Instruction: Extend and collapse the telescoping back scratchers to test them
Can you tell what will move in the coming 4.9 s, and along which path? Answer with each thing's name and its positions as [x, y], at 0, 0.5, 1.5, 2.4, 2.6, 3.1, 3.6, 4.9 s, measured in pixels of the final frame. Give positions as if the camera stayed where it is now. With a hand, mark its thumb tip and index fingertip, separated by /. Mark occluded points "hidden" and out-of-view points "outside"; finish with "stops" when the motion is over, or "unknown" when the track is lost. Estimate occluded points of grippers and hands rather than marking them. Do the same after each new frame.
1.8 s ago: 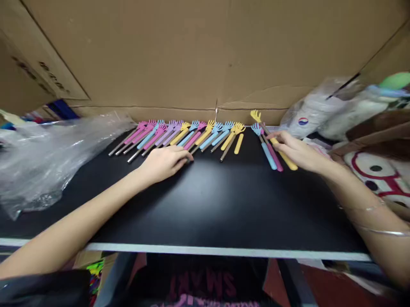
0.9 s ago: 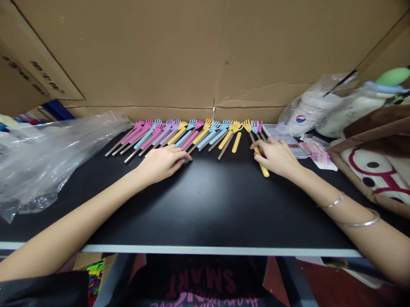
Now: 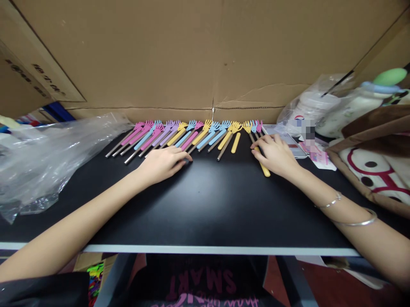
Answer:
yellow claw with metal shaft: [227, 142] [227, 142] [237, 148] [214, 186] [211, 188] [205, 181] [206, 179] [197, 156]
yellow handle sleeve: [236, 142] [236, 142] hidden [211, 173] [210, 179] [233, 166] [233, 167] [247, 155]
left hand: [184, 161]/[189, 160] [184, 160]/[188, 161] [183, 161]/[186, 164] [202, 174]/[205, 172] [201, 175]/[199, 179] [201, 184]/[197, 176] [204, 180]/[204, 177] [191, 157]/[193, 153]
right hand: [254, 150]/[252, 149] [253, 143]/[246, 142] [238, 145]/[234, 148] [216, 191]/[213, 192] [214, 191]/[215, 194] [236, 169]/[232, 170] [236, 169]/[226, 164] [247, 158]/[245, 157]

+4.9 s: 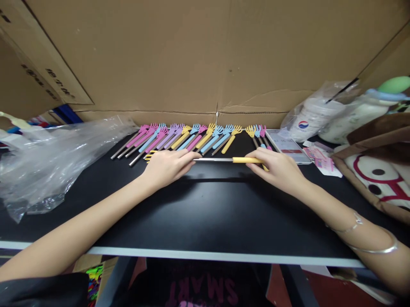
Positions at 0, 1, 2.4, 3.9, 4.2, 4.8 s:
left hand: [193, 161]/[196, 157] [193, 164]/[198, 161] [195, 162]/[203, 154] [196, 166]/[198, 163] [199, 168]/[200, 168] [199, 167]/[204, 161]
right hand: [250, 163]/[247, 161] [246, 168]/[242, 166] [245, 170]/[249, 175] [245, 169]/[249, 169] [246, 168]/[247, 164] [245, 170]/[248, 165]

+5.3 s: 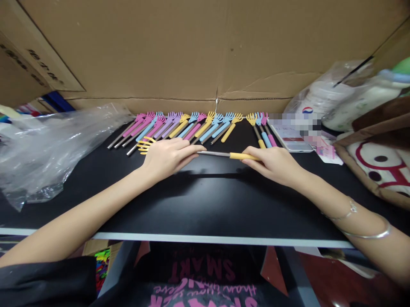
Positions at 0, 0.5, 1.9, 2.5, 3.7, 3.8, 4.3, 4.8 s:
yellow claw with metal shaft: [199, 153] [195, 147] [201, 151] [202, 151] [201, 150] [200, 149] [198, 139] [198, 139]
yellow handle sleeve: [247, 157] [253, 149] [257, 151] [256, 152] [255, 154] [256, 152] [251, 136] [251, 135]
left hand: [197, 153]/[201, 148] [183, 150]/[186, 143] [191, 153]/[193, 149] [190, 152]/[193, 149] [188, 150]/[192, 147] [188, 148]/[190, 147] [182, 141]/[182, 140] [181, 142]/[181, 139]
right hand: [243, 160]/[245, 161] [251, 151]/[255, 151] [250, 155]/[253, 153] [248, 155]/[251, 154] [248, 154]/[248, 155] [249, 152]/[249, 153] [265, 133]/[262, 133] [264, 134]/[266, 135]

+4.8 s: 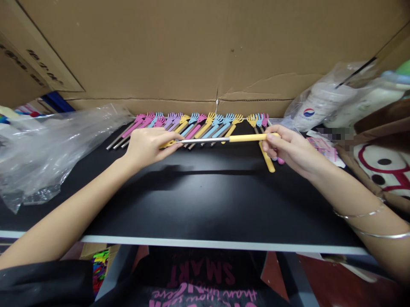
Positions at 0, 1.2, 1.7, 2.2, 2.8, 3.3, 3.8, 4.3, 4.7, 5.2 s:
yellow claw with metal shaft: [197, 141] [198, 144] [198, 147] [200, 146] [201, 146] [201, 149] [201, 151] stops
yellow handle sleeve: [251, 137] [249, 145] [251, 148] [253, 146] [253, 146] [252, 147] [250, 149] stops
left hand: [180, 143]/[180, 140] [183, 146]/[184, 143] [185, 148]/[186, 145] [185, 148]/[185, 145] [188, 149]/[187, 145] [189, 151]/[188, 148] [191, 153]/[189, 151] stops
right hand: [264, 136]/[267, 137] [262, 138]/[269, 150] [261, 138]/[267, 154] [257, 145]/[260, 152] [256, 144]/[260, 150] [255, 148]/[257, 151] [251, 151]/[255, 151] stops

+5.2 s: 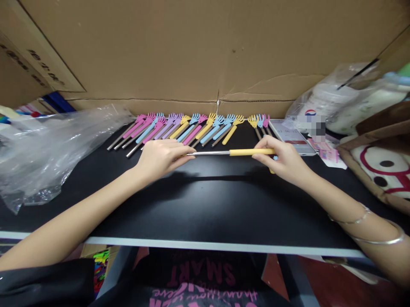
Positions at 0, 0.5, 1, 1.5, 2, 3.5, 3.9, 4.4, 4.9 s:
left hand: [194, 156]/[192, 154] [196, 158]/[195, 156] [199, 161]/[196, 164] [196, 159]/[195, 158] [196, 159]/[194, 156] [191, 155]/[196, 151] [189, 151]/[186, 143] [190, 155]/[184, 150] [189, 154]/[185, 152]
right hand: [252, 155]/[257, 155] [252, 156]/[260, 155] [252, 156]/[260, 154] [250, 155]/[259, 155] [247, 162]/[254, 160] [250, 159]/[252, 160] [259, 152]/[260, 153] [256, 154]/[257, 155] [253, 157]/[254, 161]

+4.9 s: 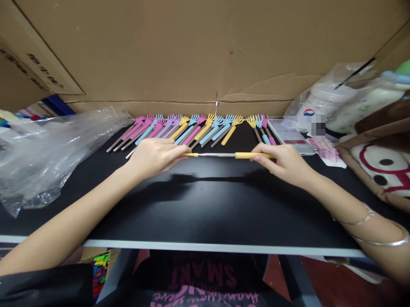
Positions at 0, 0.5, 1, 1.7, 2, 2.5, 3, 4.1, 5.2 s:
left hand: [188, 155]/[184, 153] [190, 156]/[186, 155] [193, 162]/[191, 161] [193, 164]/[190, 165] [190, 158]/[187, 157] [190, 157]/[184, 157] [191, 159]/[186, 156] [195, 164]/[194, 161] [196, 164]/[192, 161]
right hand: [252, 157]/[254, 161] [252, 157]/[254, 162] [251, 157]/[253, 160] [248, 162]/[250, 158] [250, 162]/[248, 156] [249, 163]/[247, 159] [247, 164]/[245, 160] [248, 157]/[251, 157] [247, 158]/[250, 158]

